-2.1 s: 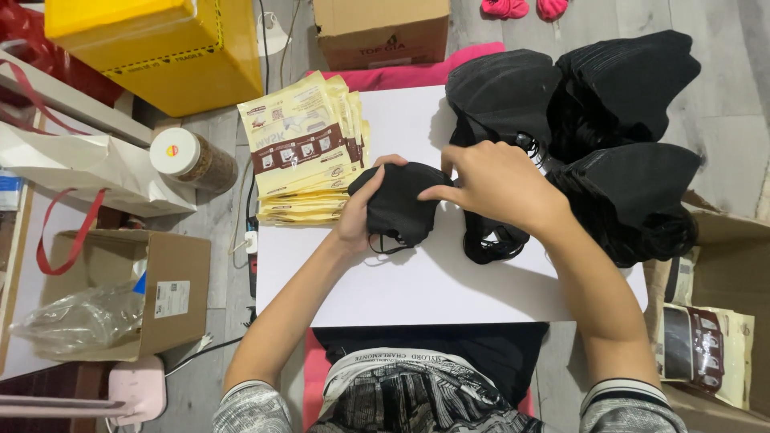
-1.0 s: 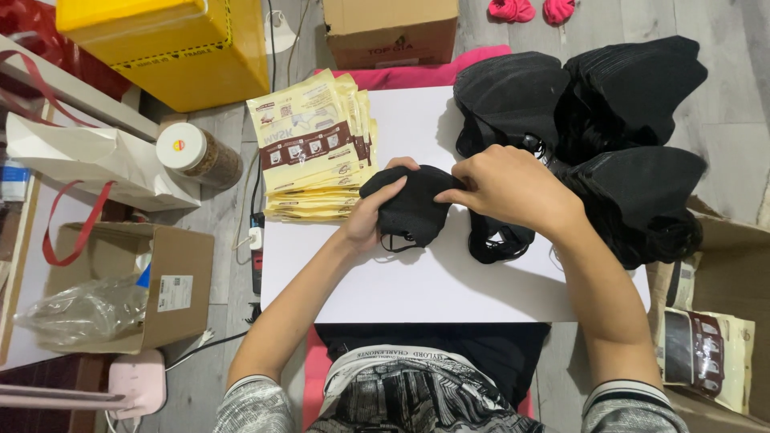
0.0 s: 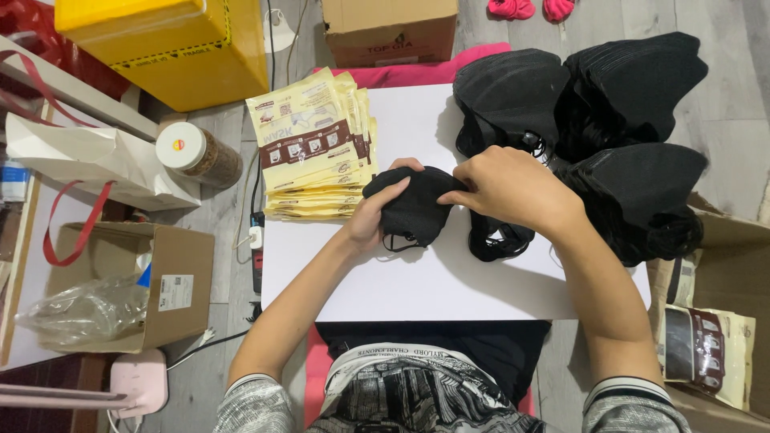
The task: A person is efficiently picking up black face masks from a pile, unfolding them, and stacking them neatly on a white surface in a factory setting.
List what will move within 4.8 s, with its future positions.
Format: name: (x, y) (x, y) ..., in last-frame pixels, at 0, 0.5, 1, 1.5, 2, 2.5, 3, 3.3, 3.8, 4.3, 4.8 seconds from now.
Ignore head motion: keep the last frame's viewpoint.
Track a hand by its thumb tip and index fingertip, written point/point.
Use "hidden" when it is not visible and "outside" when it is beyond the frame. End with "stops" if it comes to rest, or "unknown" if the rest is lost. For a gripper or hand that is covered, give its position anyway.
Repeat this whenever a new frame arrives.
left hand: (406, 180)/(419, 170) (405, 180)/(420, 170) (405, 193)/(426, 165) (411, 186)/(424, 168) (408, 183)/(422, 172) (410, 183)/(423, 169) (399, 172)/(412, 164) (397, 167)/(410, 161) stops
right hand: (450, 198)/(477, 200) (451, 196)/(476, 201) (450, 195)/(477, 202) (451, 194)/(477, 201) (447, 192)/(476, 200) (450, 191)/(481, 200) (476, 198)/(495, 197) (490, 195)/(494, 180) (490, 193)/(493, 177) (490, 188)/(492, 174) (491, 176)/(489, 178)

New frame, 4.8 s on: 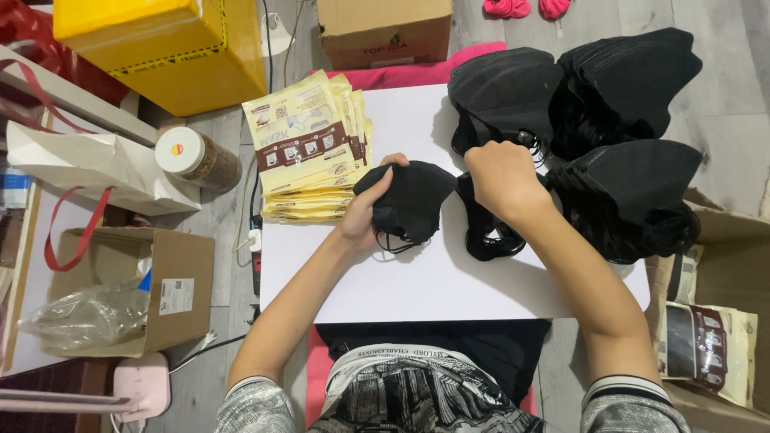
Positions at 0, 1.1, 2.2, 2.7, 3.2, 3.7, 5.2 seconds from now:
right hand: (488, 176)/(486, 177) (487, 170)/(484, 183) (486, 171)/(479, 169) (497, 167)/(499, 175) (501, 166)/(499, 175) (502, 169)/(499, 177) (469, 177)/(492, 175)

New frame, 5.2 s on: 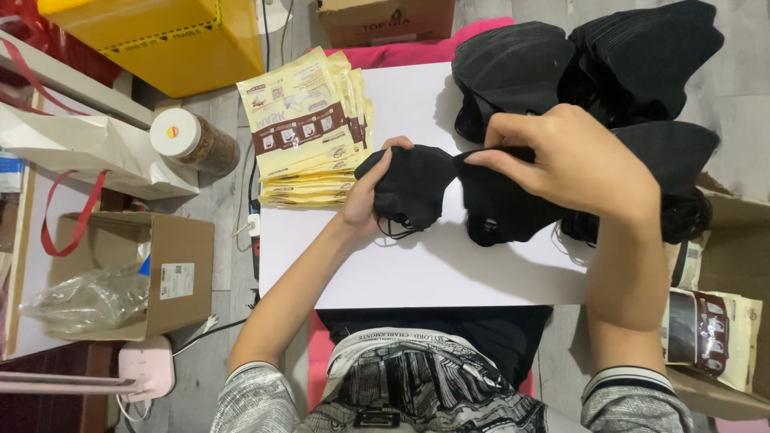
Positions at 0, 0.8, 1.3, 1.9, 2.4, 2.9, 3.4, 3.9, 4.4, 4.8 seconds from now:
black face mask: (508, 195) (432, 236) (416, 221) (417, 201) hidden hidden hidden hidden hidden hidden
left hand: (391, 149)/(410, 149) (387, 151)/(409, 149) (379, 155)/(413, 152) (347, 146)/(412, 157) (404, 166)/(418, 162) (402, 171)/(415, 161) (378, 148)/(395, 147) (389, 158)/(401, 151) (382, 154)/(396, 141) (389, 162)/(399, 142)
right hand: (473, 161)/(497, 158) (433, 211)/(413, 207) (417, 202)/(422, 200) (427, 173)/(450, 172) (422, 171)/(444, 167) (420, 166)/(444, 160) (434, 165)/(466, 172) (435, 167)/(470, 180) (436, 175)/(461, 197) (437, 175)/(458, 195)

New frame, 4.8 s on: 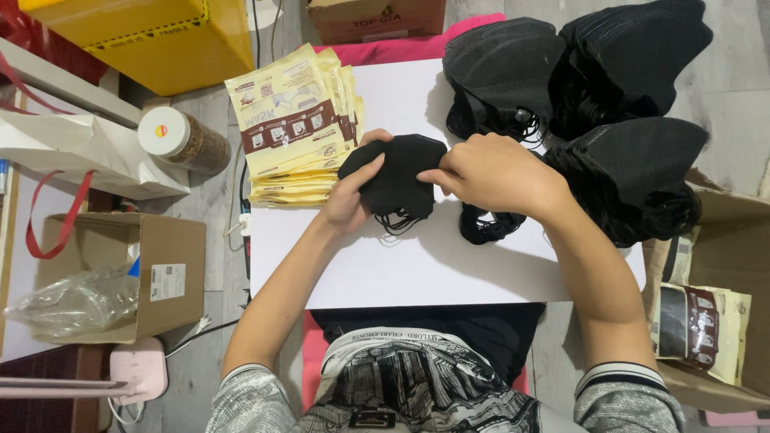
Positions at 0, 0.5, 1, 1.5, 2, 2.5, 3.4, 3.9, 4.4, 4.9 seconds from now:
left hand: (379, 160)/(390, 139) (379, 163)/(386, 143) (381, 159)/(387, 143) (378, 160)/(394, 125) (378, 153)/(394, 135) (378, 150)/(396, 143) (384, 149)/(399, 136) (375, 142)/(392, 133) stops
right hand: (428, 173)/(449, 193) (427, 169)/(454, 191) (429, 160)/(455, 173) (430, 160)/(451, 169) (429, 162)/(449, 172) (431, 166)/(451, 175) (472, 168)/(477, 152) (483, 173)/(479, 148) (477, 169)/(470, 148) (479, 160)/(472, 159)

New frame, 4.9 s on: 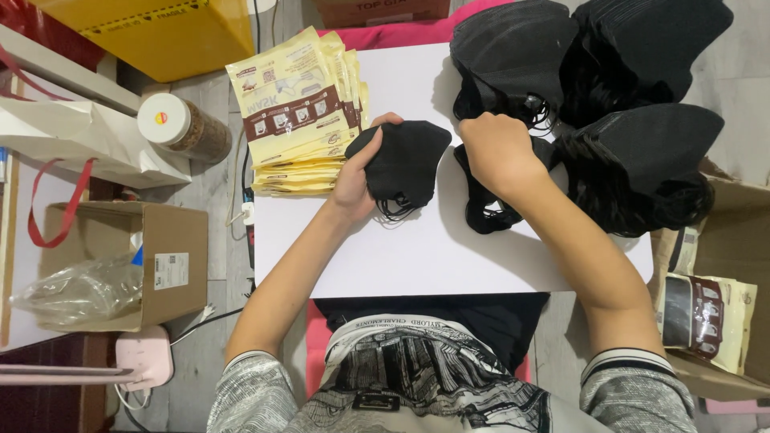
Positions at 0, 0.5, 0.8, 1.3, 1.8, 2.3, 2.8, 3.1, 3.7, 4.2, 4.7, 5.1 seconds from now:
black face mask: (508, 184) (517, 175) (518, 176) (517, 173) (518, 171) (517, 175) (512, 174) (516, 166) (500, 150) (475, 174) (438, 214) (434, 231)
right hand: (486, 148)/(479, 147) (475, 153)/(469, 143) (480, 159)/(472, 142) (477, 159)/(471, 142) (480, 152)/(475, 139) (494, 144)/(487, 143) (509, 146)/(504, 133) (492, 122)/(490, 123) (514, 87)/(537, 112) (492, 134)/(477, 132) (428, 188)/(430, 183) (435, 199)/(414, 203)

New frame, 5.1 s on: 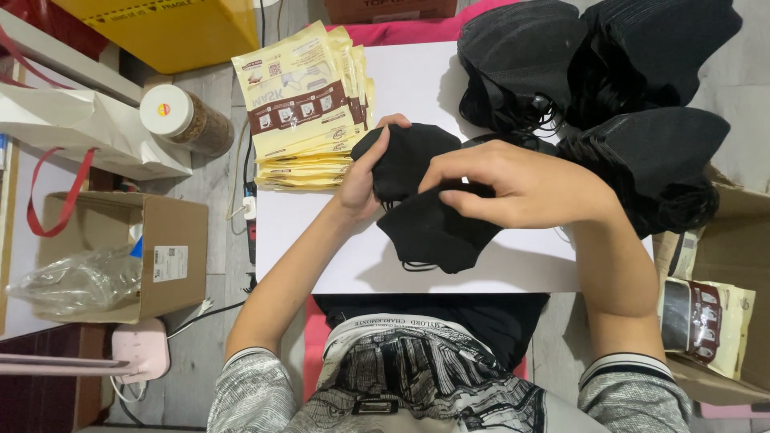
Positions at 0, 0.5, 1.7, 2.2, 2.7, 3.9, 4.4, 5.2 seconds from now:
stack of black face masks: (404, 161) (406, 162) (408, 175) (410, 178) (407, 174) (407, 170) stops
black face mask: (440, 229) (421, 227) (413, 182) hidden hidden hidden hidden hidden
left hand: (388, 129)/(404, 127) (387, 131)/(404, 129) (348, 131)/(409, 142) (401, 154)/(411, 144) (393, 139)/(407, 138) (390, 126)/(410, 130) (395, 142)/(420, 107) (392, 134)/(411, 118)
right hand: (441, 197)/(419, 201) (419, 203)/(438, 199) (427, 153)/(444, 151) (428, 147)/(445, 143) (425, 143)/(452, 127) (439, 152)/(464, 140) (441, 149)/(472, 162) (446, 147)/(478, 163)

